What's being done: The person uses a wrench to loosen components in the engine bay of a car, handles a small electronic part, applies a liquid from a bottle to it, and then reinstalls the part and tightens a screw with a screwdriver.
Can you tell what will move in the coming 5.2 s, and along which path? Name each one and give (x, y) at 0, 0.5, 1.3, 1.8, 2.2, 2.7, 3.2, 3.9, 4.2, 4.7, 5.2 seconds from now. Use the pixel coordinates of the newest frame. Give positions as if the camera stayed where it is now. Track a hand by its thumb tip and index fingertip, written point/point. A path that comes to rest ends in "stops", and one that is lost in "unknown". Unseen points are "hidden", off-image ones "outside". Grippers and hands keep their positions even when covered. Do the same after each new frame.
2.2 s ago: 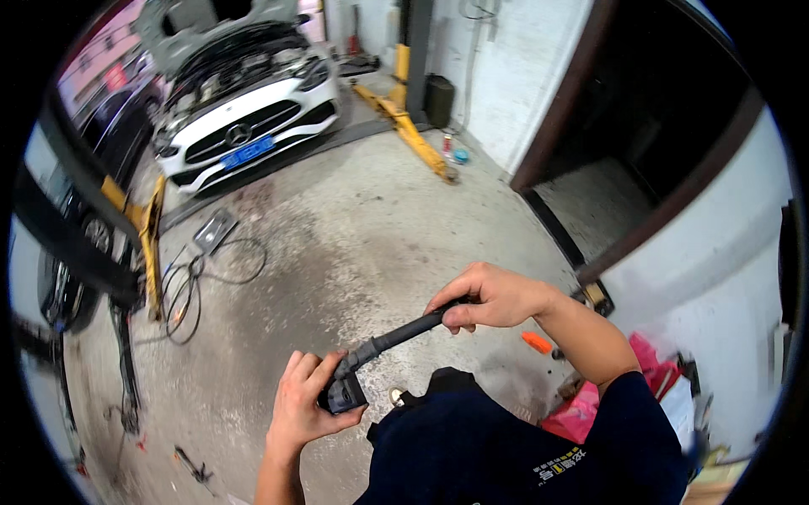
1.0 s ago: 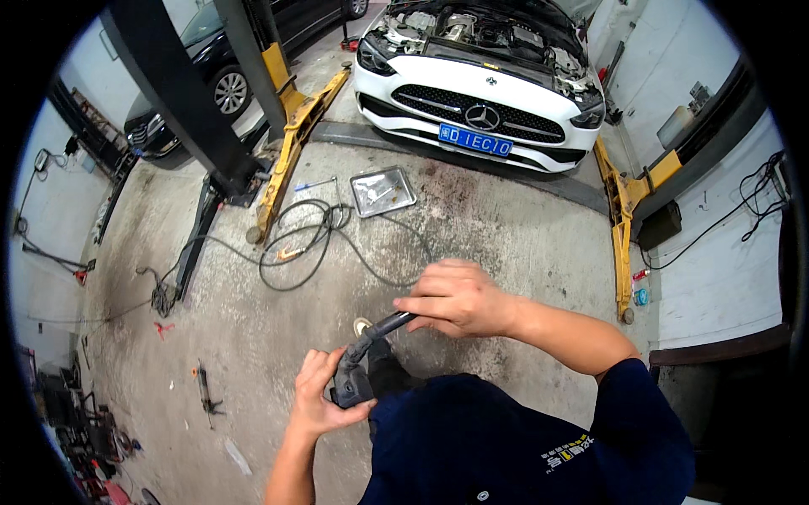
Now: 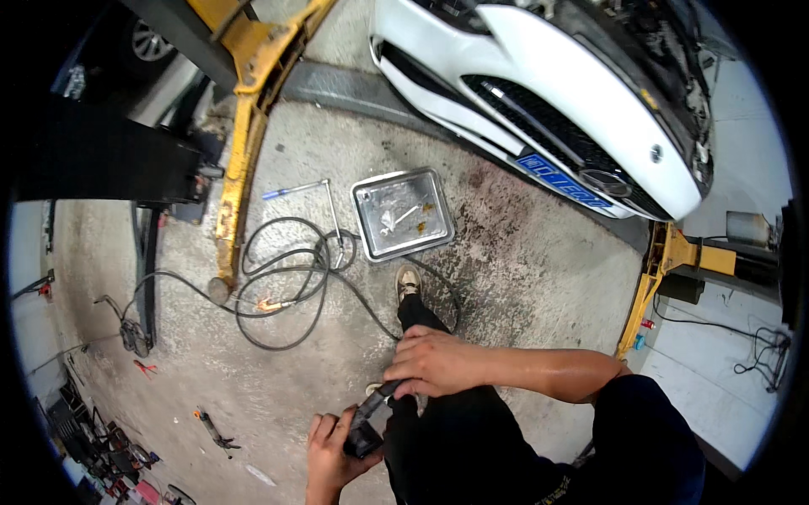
black ignition coil: (370, 407) (349, 312) (321, 73) hidden hidden hidden hidden hidden outside outside outside
crumpled white rag: (387, 220) (384, 212) (386, 111) outside outside (595, 25) hidden hidden hidden hidden hidden
left hand: (376, 449)/(349, 411) (368, 325)/(357, 331) (316, 96)/(329, 98) unknown
right hand: (401, 394)/(393, 377) (388, 216)/(388, 206) (393, 113)/(394, 122) outside (557, 13)/(546, 21) (582, 36)/(594, 48) unknown

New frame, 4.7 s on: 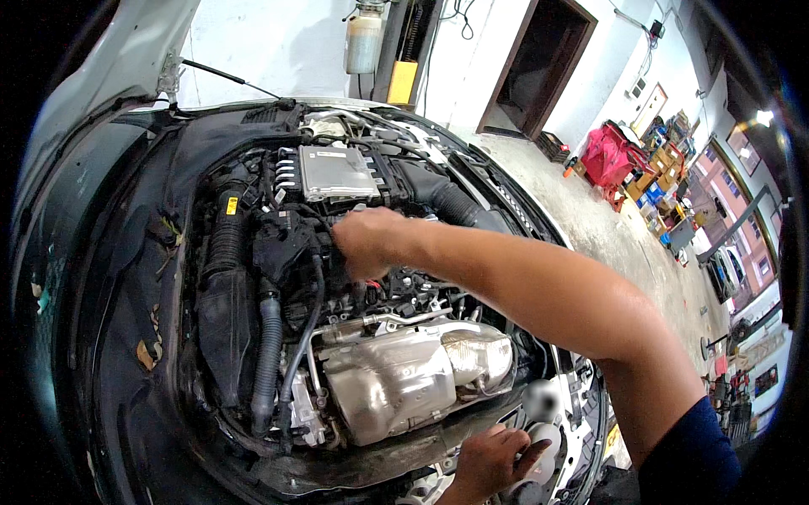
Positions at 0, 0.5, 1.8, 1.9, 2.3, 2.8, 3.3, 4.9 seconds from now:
black ignition coil: (348, 263) (347, 278) hidden hidden hidden (343, 288) (348, 296) (344, 287)
right hand: (361, 270)/(360, 260) (356, 292)/(357, 279) (362, 295)/(354, 284) (361, 290)/(351, 279) (353, 291)/(348, 290) (355, 301)/(348, 282) (368, 298)/(343, 283) (349, 294)/(358, 284)

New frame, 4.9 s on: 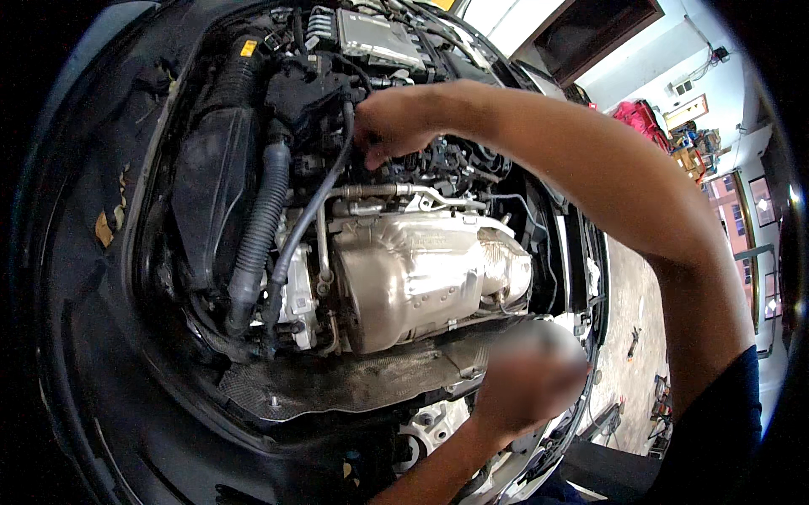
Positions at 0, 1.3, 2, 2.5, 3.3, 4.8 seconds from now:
black ignition coil: (372, 151) (380, 150) (389, 151) (389, 158) (389, 161) (403, 138)
left hand: (585, 370)/(558, 372) (588, 361)/(558, 373) (590, 363)/(567, 365) (584, 364)/(561, 370) (587, 361)/(562, 371) (530, 362)/(522, 290)
right hand: (378, 161)/(389, 152) (400, 179)/(395, 154) (402, 170)/(401, 147) (415, 174)/(397, 151) (411, 177)/(387, 155) (559, 350)/(550, 332)

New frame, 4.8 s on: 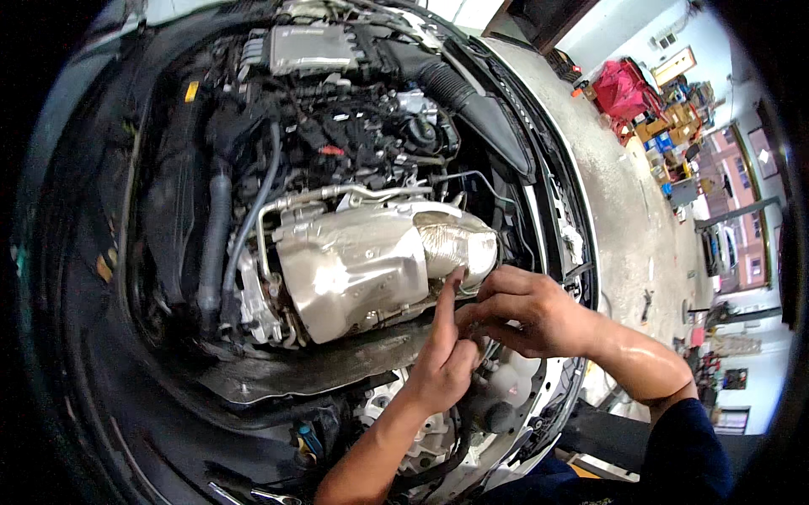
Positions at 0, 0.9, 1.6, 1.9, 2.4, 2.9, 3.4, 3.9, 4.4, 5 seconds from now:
small silver bolt: hidden hidden (345, 153) (332, 158) (322, 167) (350, 124) (463, 422) hidden hidden hidden
left hand: (468, 346)/(454, 273) (296, 184)/(297, 167) (305, 182)/(299, 164) (304, 179)/(301, 157) (302, 167)/(306, 151) (311, 164)/(309, 143) (443, 378)/(461, 391) (216, 388)/(216, 388) (214, 393)/(217, 397) (215, 400)/(218, 406)
right hand: (495, 333)/(478, 316) (531, 347)/(537, 339) (356, 149)/(365, 147) (340, 151)/(344, 153) (329, 160)/(330, 150) (350, 133)/(360, 126) (472, 423)/(467, 397) (343, 153)/(328, 130) (313, 172)/(320, 147) (340, 181)/(306, 162)

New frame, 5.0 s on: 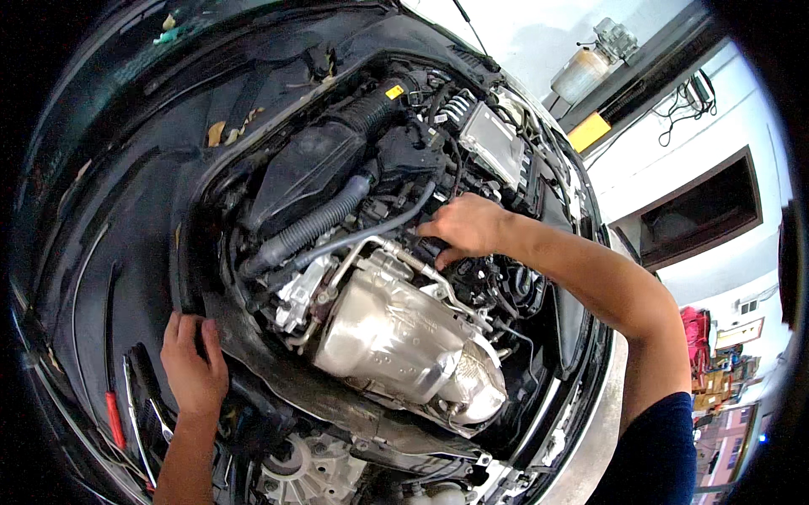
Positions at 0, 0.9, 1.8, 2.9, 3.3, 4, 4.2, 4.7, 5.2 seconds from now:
black-handled socket screwdriver: hidden hidden hidden (209, 431) (209, 431) (209, 431) (203, 428) outside outside
left hand: (203, 320)/(199, 326) (192, 327)/(192, 333) (204, 319)/(201, 324) (175, 477)/(181, 473) (168, 424)/(157, 417) (171, 431)/(154, 417) (194, 443)/(173, 425) outside outside
right hand: (442, 270)/(430, 232) (444, 272)/(438, 234) (431, 259)/(437, 225) outside outside outside outside outside outside

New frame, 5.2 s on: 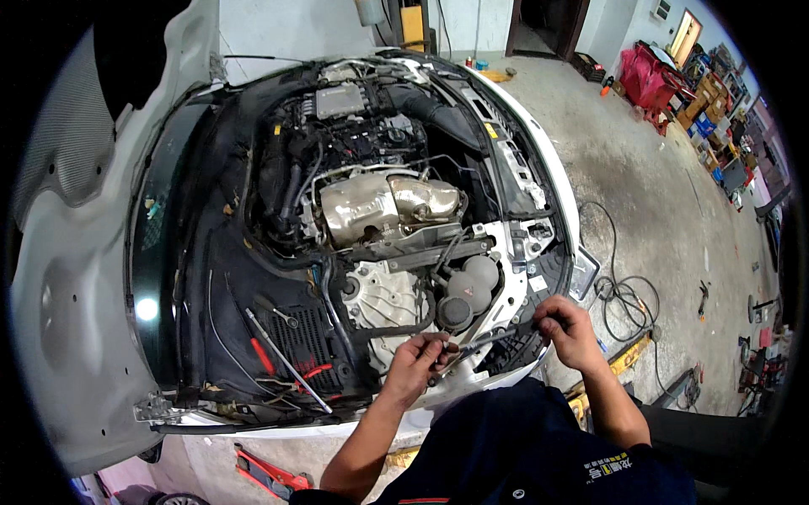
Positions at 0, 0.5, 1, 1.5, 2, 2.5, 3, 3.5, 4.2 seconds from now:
black-handled socket screwdriver: (499, 335) (479, 303) (403, 220) (362, 140) (353, 136) hidden hidden hidden hidden
small silver bolt: (452, 347) (416, 317) (363, 212) (334, 152) hidden hidden hidden hidden hidden
left hand: (439, 340)/(446, 336) (420, 316)/(421, 309) (349, 215)/(352, 218) (331, 150)/(331, 150) (338, 157)/(342, 157) (345, 166)/(346, 166) (343, 161)/(345, 154) (346, 173)/(342, 169) (383, 171)/(391, 174)
right hand: (539, 326)/(539, 321) (510, 288)/(509, 285) (416, 198)/(416, 200) (365, 125)/(369, 127) (350, 119)/(352, 116) (345, 139)/(345, 135) (336, 148)/(332, 148) (336, 152)/(332, 153) (343, 149)/(351, 135)

